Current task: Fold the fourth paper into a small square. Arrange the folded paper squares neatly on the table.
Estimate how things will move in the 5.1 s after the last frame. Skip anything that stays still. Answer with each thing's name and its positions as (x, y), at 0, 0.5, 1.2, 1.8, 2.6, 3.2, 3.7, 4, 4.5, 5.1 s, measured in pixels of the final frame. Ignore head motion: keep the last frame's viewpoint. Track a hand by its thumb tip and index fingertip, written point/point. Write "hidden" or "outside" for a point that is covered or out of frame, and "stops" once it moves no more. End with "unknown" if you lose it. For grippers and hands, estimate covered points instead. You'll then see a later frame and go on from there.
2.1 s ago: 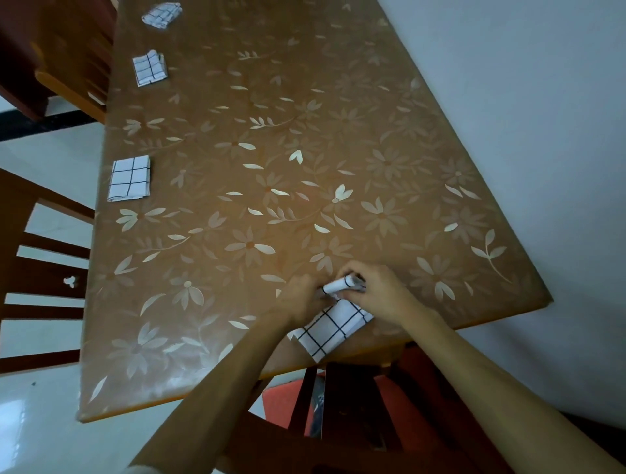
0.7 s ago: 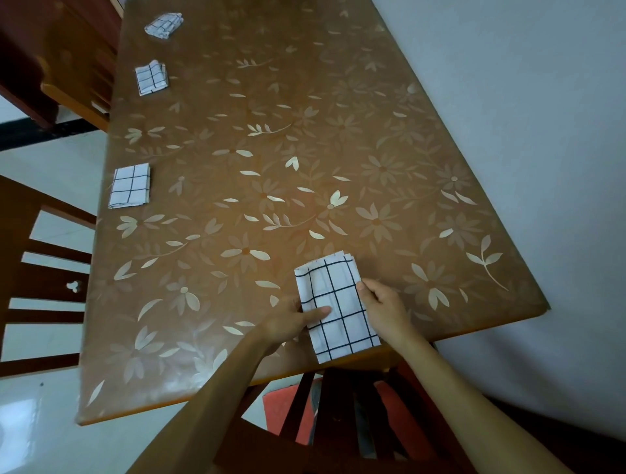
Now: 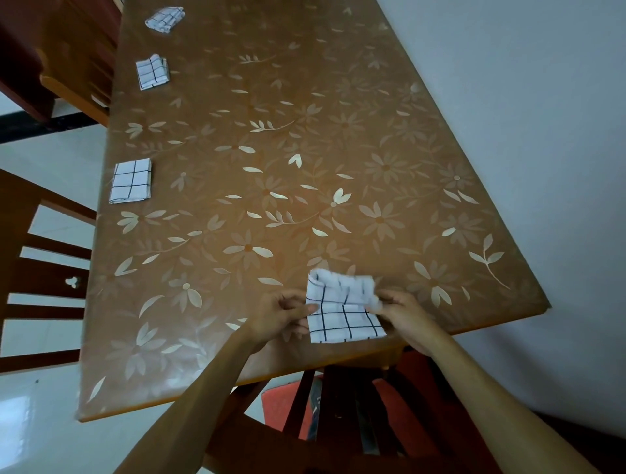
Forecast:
white grid-patterned napkin: (343, 309) (334, 318) (335, 314) (329, 320) (333, 306) (277, 402) outside outside outside outside
left hand: (313, 308)/(318, 303) (307, 310)/(309, 304) (322, 342)/(320, 305) (318, 320)/(318, 296) (317, 271)/(306, 291) (226, 369)/(217, 411) outside outside outside outside
right hand: (366, 305)/(356, 301) (357, 312)/(351, 298) (339, 330)/(344, 296) (337, 315)/(327, 286) (351, 269)/(363, 296) (291, 381)/(306, 361) outside outside outside outside

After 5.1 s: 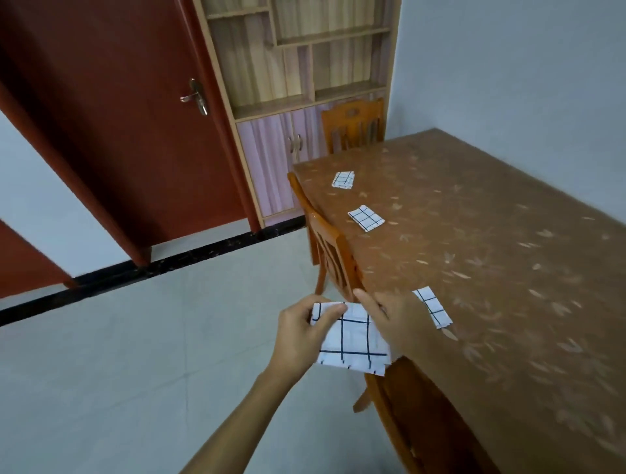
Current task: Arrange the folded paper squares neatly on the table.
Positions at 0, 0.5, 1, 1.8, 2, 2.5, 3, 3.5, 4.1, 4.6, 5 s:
white grid-patterned napkin: (350, 337) (322, 264) (374, 230) (397, 235) (395, 247) (399, 244) (398, 245) (398, 245) (398, 245) (398, 243) (400, 254)
white grid-patterned napkin: (432, 307) (432, 307) (432, 307) (432, 307) (432, 307) (432, 307) (423, 305) (426, 291) (426, 286) stops
left hand: (342, 305)/(338, 315) (311, 236)/(313, 244) (363, 210)/(363, 214) (390, 235)/(390, 238) (389, 241)/(380, 248) (391, 247)/(394, 250) (411, 288)/(419, 286) (411, 273)/(419, 271) (392, 282)/(411, 282) (389, 244)/(403, 241) (388, 245)/(398, 243)
right hand: (360, 291)/(376, 320) (333, 243)/(335, 266) (386, 240)/(380, 241) (402, 229)/(414, 234) (401, 252)/(410, 256) (408, 262)/(419, 262) (421, 307)/(445, 322) (432, 295)/(442, 301) (408, 284)/(426, 279) (403, 269)/(421, 270) (375, 265)/(397, 259)

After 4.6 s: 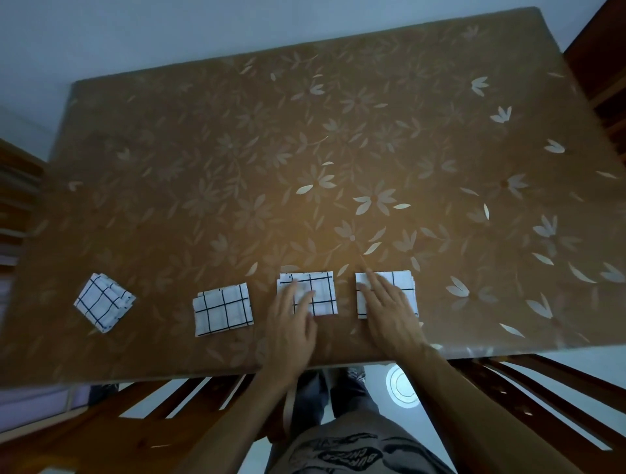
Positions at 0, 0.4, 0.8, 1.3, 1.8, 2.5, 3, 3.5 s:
white grid-patterned napkin: (307, 294) (319, 296) stops
white grid-patterned napkin: (222, 309) (222, 309) (222, 309) (224, 308) (246, 300) (241, 302) (233, 302) (233, 302)
white grid-patterned napkin: (104, 302) (104, 302) (104, 302) (104, 302) (104, 302) (104, 302) (109, 302) (162, 302)
left hand: (308, 315)/(311, 290) (307, 316)/(306, 295) (307, 314)/(308, 283) (217, 319)/(208, 304) (234, 314)/(235, 297) (211, 323)/(216, 300) (82, 306)/(79, 292) (139, 316)/(139, 304)
right hand: (361, 317)/(363, 286) (326, 346)/(325, 305) (320, 319)/(318, 289) (251, 335)/(254, 294) (265, 315)/(268, 296) (254, 320)/(265, 296) (154, 314)/(162, 307) (164, 314)/(177, 295)

